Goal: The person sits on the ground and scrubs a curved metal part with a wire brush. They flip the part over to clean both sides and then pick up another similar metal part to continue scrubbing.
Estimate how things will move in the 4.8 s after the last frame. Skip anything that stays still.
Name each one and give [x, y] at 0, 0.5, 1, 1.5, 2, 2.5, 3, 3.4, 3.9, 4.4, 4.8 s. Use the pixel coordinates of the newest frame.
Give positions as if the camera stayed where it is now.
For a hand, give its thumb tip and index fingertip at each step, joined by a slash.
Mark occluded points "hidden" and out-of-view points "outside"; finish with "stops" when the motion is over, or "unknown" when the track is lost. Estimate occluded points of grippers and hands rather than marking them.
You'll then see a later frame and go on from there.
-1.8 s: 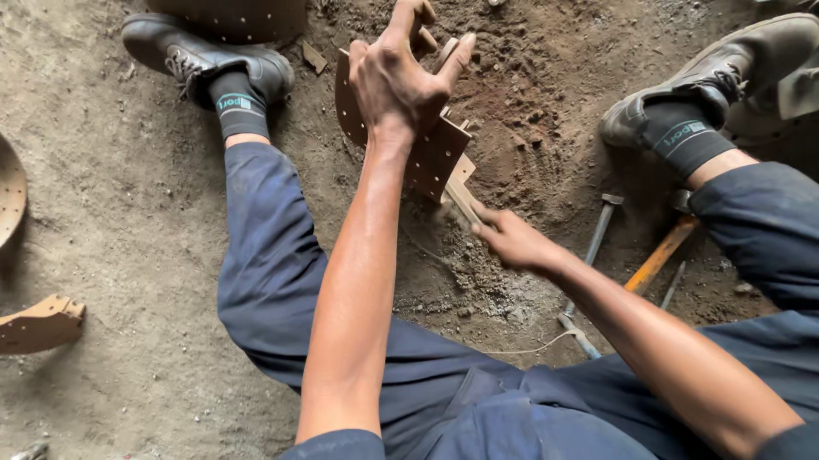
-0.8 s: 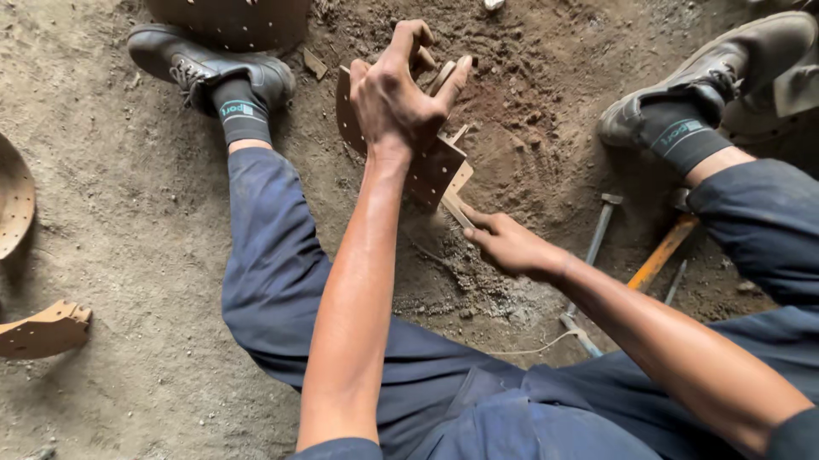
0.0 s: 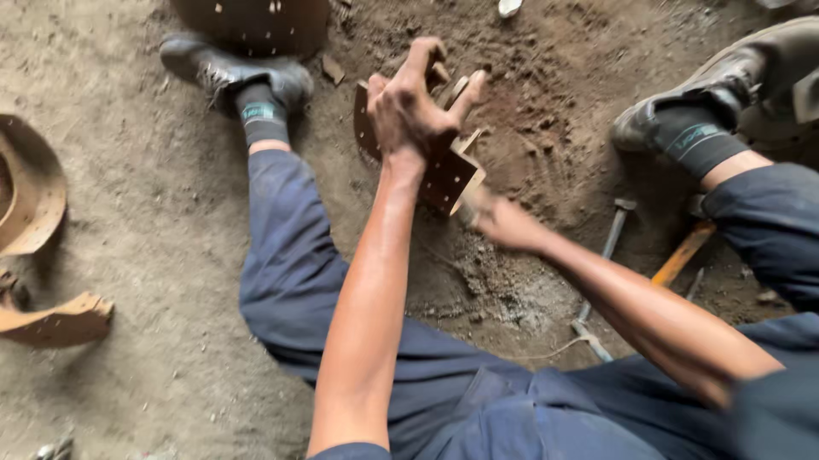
curved metal brake shoe: [420, 141] [426, 135] [430, 139] [433, 138] [432, 140] [422, 146] [424, 140] [421, 137] [426, 154] [431, 194] [434, 187]
wire brush: [473, 208] [473, 208] [487, 200] [482, 211] [486, 201] [481, 203] [476, 212] [487, 176] [477, 196] [471, 215] [460, 239]
left hand: [481, 67]/[443, 47] [494, 62]/[455, 41] [494, 73]/[460, 53] [499, 66]/[463, 47] [494, 71]/[461, 53] [484, 73]/[448, 54] [486, 68]/[450, 49] [482, 70]/[445, 51] [478, 106]/[447, 85] [437, 201]/[410, 182] [444, 204]/[415, 184]
right hand: [476, 214]/[474, 192] [473, 220]/[466, 196] [482, 216]/[481, 197] [487, 222]/[489, 195] [483, 215]/[483, 190] [479, 215]/[476, 204] [482, 228]/[478, 202] [480, 194]/[487, 169] [486, 220]/[483, 193] [477, 235]/[478, 208] [463, 251]/[459, 223]

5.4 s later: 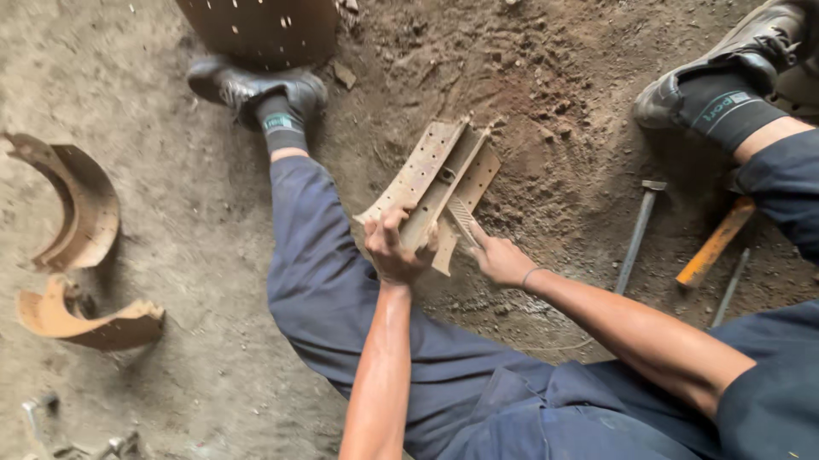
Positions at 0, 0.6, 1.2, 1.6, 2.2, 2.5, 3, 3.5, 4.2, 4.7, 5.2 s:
curved metal brake shoe: [433, 192] [430, 198] [438, 188] [456, 176] [457, 208] [434, 191] [435, 149] [442, 130] [426, 127] [434, 113] [440, 98]
wire brush: [468, 230] [464, 249] [476, 211] [475, 185] [507, 202] [491, 188] [497, 155] [491, 189] [472, 170] [482, 155] [482, 150]
left hand: [435, 219]/[405, 207] [433, 218]/[405, 206] [430, 192]/[400, 179] [446, 139]/[395, 128] [440, 204]/[404, 198] [435, 219]/[394, 222] [447, 199]/[402, 199] [442, 212]/[399, 201] [445, 209]/[413, 204] [448, 195]/[414, 188] [453, 189]/[419, 183]
right hand: [467, 254]/[464, 225] [466, 263]/[450, 239] [485, 230]/[480, 200] [482, 197]/[477, 171] [488, 203]/[499, 190] [487, 206]/[484, 204] [498, 178]/[495, 176] [506, 216]/[503, 183] [467, 194]/[473, 179] [486, 181]/[483, 155] [487, 176]/[484, 152]

